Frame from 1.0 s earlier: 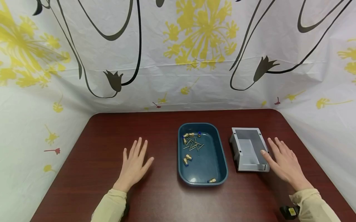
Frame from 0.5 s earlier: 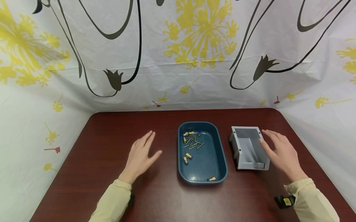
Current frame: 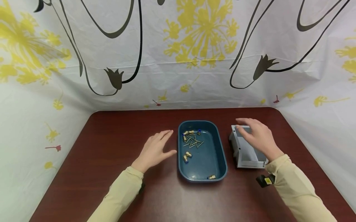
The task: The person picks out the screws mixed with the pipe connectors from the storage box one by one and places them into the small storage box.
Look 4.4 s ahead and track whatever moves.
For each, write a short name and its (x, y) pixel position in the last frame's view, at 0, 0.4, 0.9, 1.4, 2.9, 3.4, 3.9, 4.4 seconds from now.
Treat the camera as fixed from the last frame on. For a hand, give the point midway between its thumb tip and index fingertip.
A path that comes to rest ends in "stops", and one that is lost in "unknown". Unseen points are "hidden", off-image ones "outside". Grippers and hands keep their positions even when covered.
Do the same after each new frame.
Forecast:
thin brass-colored screw: hidden hidden hidden hidden (195, 145) (195, 143) (196, 138) (205, 133)
left hand: (178, 141) (183, 144) (185, 146) stops
right hand: (240, 124) (216, 124) (199, 128) (195, 138) (198, 146) (199, 144) (201, 138) (209, 134)

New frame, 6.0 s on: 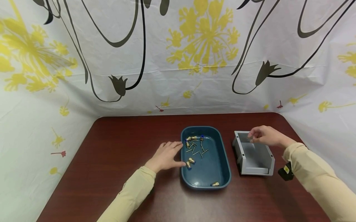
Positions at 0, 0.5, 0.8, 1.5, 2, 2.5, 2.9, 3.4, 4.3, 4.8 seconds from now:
thin brass-colored screw: (251, 139) (252, 140) (249, 139) (247, 156) stops
right hand: (254, 140) (255, 139) (251, 138) (229, 134) (210, 137) (199, 141) (197, 146) (199, 150) stops

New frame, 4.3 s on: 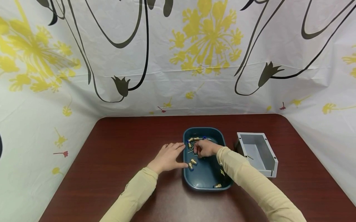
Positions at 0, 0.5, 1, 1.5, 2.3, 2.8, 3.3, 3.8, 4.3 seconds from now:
thin brass-colored screw: (197, 155) (197, 153) (197, 146) (201, 141) (219, 137) (235, 137) (247, 138) (254, 139) (256, 156)
right hand: (201, 155) (201, 153) (201, 145) (205, 141) (224, 137) (240, 138) (252, 138) (257, 140) (254, 138)

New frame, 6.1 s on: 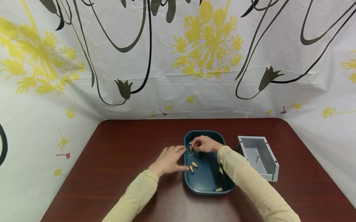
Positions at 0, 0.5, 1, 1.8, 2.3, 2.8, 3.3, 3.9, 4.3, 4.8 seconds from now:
thin brass-colored screw: (196, 155) hidden hidden hidden (195, 154) (196, 154) (196, 155) (196, 149) (202, 142) (210, 139)
right hand: (198, 149) (197, 153) (197, 156) (197, 157) (197, 155) (199, 156) (199, 156) (201, 149) (206, 142) (215, 138)

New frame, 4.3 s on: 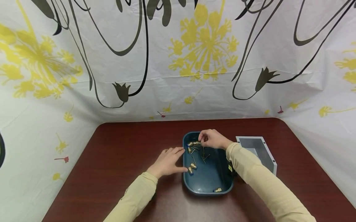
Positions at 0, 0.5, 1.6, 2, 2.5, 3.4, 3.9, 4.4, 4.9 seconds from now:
thin brass-colored screw: (200, 143) (208, 139) (236, 136) (245, 138) (251, 140) hidden hidden hidden hidden
right hand: (204, 143) (213, 139) (241, 137) (249, 139) (254, 140) (231, 135) (206, 138) (199, 146) (198, 152)

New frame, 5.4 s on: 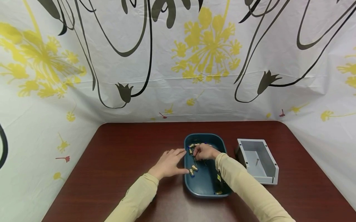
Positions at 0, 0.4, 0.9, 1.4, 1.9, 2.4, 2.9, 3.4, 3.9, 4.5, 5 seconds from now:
thin brass-colored screw: (195, 161) (195, 161) (194, 161) (194, 160) (196, 156) (199, 151) (204, 145) (217, 141) (235, 141) (249, 142) (254, 143)
right hand: (199, 158) (196, 159) (197, 160) (198, 160) (201, 156) (202, 150) (208, 145) (220, 141) (238, 140) (253, 141) (257, 142)

